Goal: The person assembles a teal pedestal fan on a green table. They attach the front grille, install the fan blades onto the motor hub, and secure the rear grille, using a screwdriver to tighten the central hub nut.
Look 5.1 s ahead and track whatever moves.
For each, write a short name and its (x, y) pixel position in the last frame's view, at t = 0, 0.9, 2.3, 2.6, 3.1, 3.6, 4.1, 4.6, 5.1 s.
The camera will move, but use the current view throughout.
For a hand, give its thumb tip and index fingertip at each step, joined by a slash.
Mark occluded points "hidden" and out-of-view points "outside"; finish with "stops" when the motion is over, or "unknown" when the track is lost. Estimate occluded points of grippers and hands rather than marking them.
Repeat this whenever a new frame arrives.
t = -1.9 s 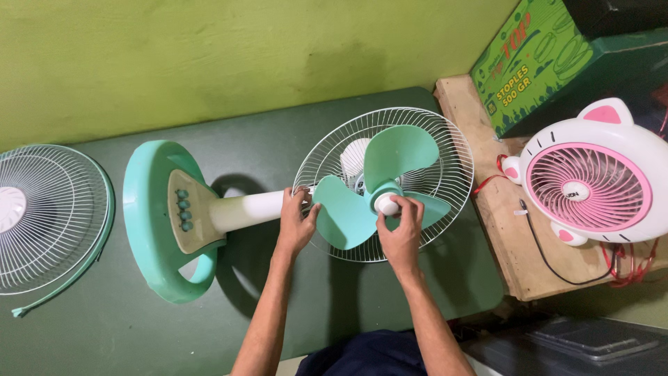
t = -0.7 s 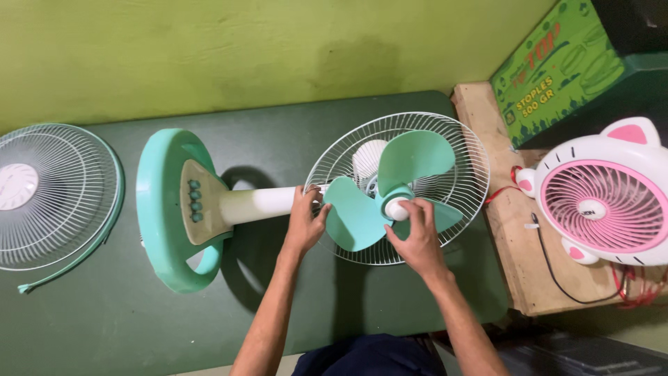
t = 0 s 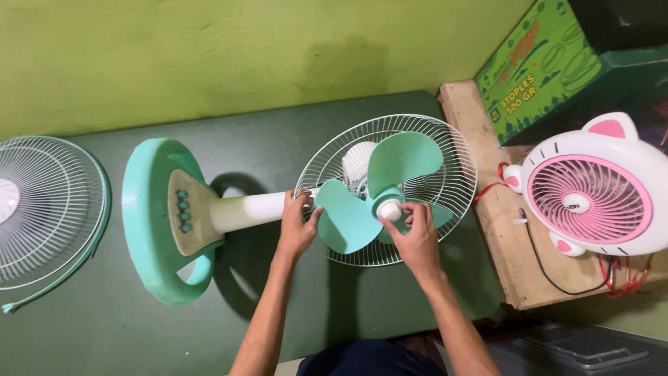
white blade cap: (389, 210) (388, 208) (394, 211) (393, 209) (394, 215) (249, 286) outside outside outside
left hand: (321, 209)/(312, 202) (320, 210)/(311, 202) (325, 230)/(314, 223) (325, 232)/(315, 228) (329, 237)/(311, 224) (226, 285)/(231, 272) outside outside outside
right hand: (382, 222)/(404, 206) (389, 209)/(392, 220) (386, 227)/(404, 204) (386, 227)/(397, 197) (389, 218)/(397, 218) (255, 295)/(248, 268) outside outside outside

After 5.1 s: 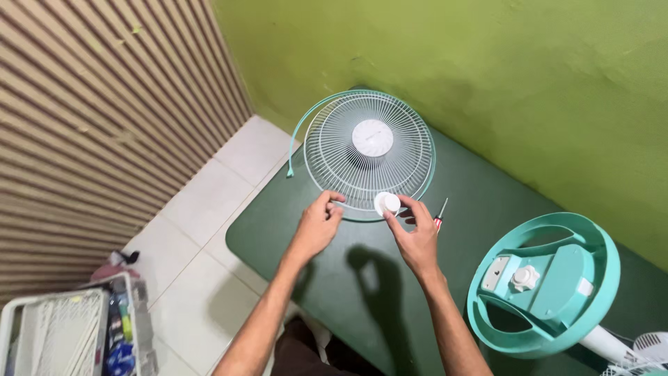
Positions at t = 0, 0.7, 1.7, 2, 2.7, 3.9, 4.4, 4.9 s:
white blade cap: (387, 204) (380, 148) (382, 125) stops
left hand: (341, 210)/(341, 201) (339, 150)/(343, 136) (335, 154)/(339, 135) (361, 168)/(365, 162) (588, 362)/(586, 359) outside outside outside
right hand: (385, 215)/(397, 197) (376, 157)/(390, 151) (372, 153)/(391, 149) (406, 182)/(403, 187) outside outside outside outside

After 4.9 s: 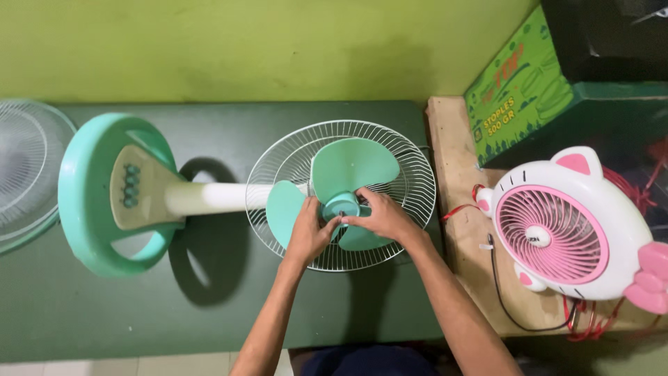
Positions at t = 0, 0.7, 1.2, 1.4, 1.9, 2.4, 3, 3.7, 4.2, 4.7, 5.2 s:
teal three-blade propeller: (341, 208) (346, 203) (344, 211) (348, 215) (341, 212) (344, 210) (341, 213) (338, 216) (285, 186) (144, 192) outside
teal and white fan body with rear grille: (230, 197) (230, 197) (230, 197) (230, 197) (222, 195) (225, 195) (225, 193) (227, 189) (245, 203) stops
left hand: (341, 217)/(329, 198) (346, 214)/(330, 194) (330, 218)/(316, 201) (273, 212)/(265, 205) (261, 190)/(265, 182) (265, 187)/(268, 189) (260, 186)/(262, 190) (264, 184)/(265, 184) (180, 196)/(203, 182) outside/(10, 240) outside
right hand: (343, 221)/(353, 197) (346, 213)/(360, 193) (347, 220)/(355, 198) (353, 212)/(369, 195) (319, 234)/(340, 201) (316, 217)/(350, 195) (319, 226)/(335, 196) (310, 232)/(334, 200) (244, 215)/(267, 167) (82, 242)/(79, 175) outside

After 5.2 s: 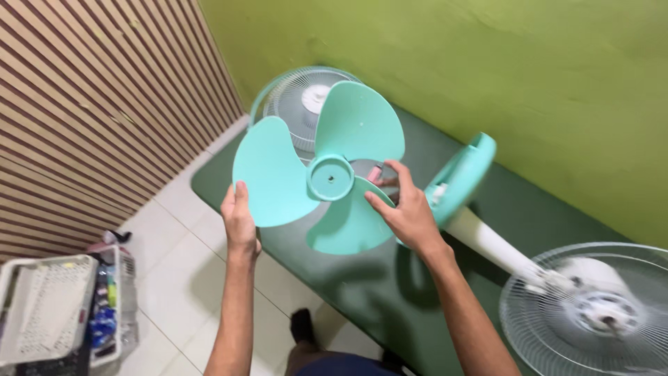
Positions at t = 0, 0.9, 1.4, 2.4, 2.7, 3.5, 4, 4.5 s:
teal three-blade propeller: (330, 178) (328, 119) (339, 96) (348, 106) stops
left hand: (237, 178)/(254, 169) (259, 108)/(262, 100) (285, 78)/(288, 71) (304, 99)/(307, 91) (302, 98)/(306, 92) (302, 90)/(305, 86) (304, 82)/(307, 84) (302, 79)/(304, 82)
right hand: (369, 197)/(388, 164) (341, 155)/(346, 154) (350, 127)/(357, 121) (358, 130)/(369, 125) (355, 128)/(366, 122) (352, 123)/(367, 119) (359, 123)/(370, 127) (361, 127)/(378, 130)

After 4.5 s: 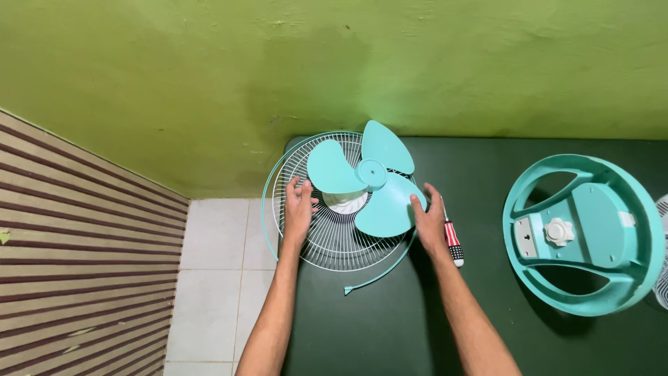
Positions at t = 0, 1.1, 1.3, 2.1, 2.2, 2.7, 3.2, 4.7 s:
teal and white fan body with rear grille: (590, 235) (590, 235) (590, 235) (590, 235) (590, 235) (590, 235) (590, 235) (604, 235)
left hand: (307, 182)/(299, 177) (593, 255)/(596, 238) outside outside outside outside outside outside
right hand: (413, 196)/(426, 184) (633, 260)/(617, 250) outside outside outside outside outside outside

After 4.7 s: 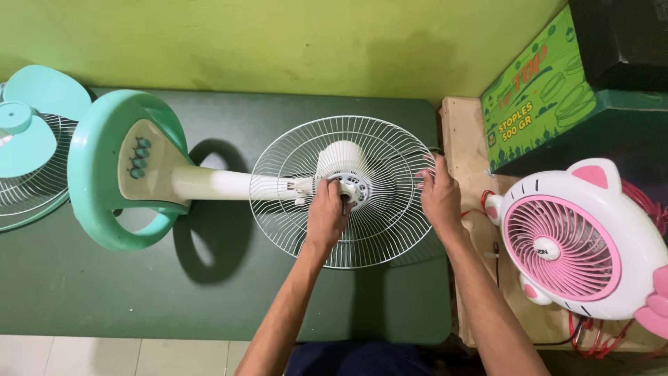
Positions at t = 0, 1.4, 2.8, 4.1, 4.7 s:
teal and white fan body with rear grille: (240, 186) (241, 182) (226, 184) stops
left hand: (352, 205)/(339, 181) (339, 195)/(347, 182) (253, 170)/(254, 168) (259, 166)/(261, 171) (257, 166)/(260, 172)
right hand: (425, 170)/(427, 156) (425, 169)/(430, 158) (327, 207)/(336, 185) (329, 202)/(341, 185) (333, 200)/(344, 182)

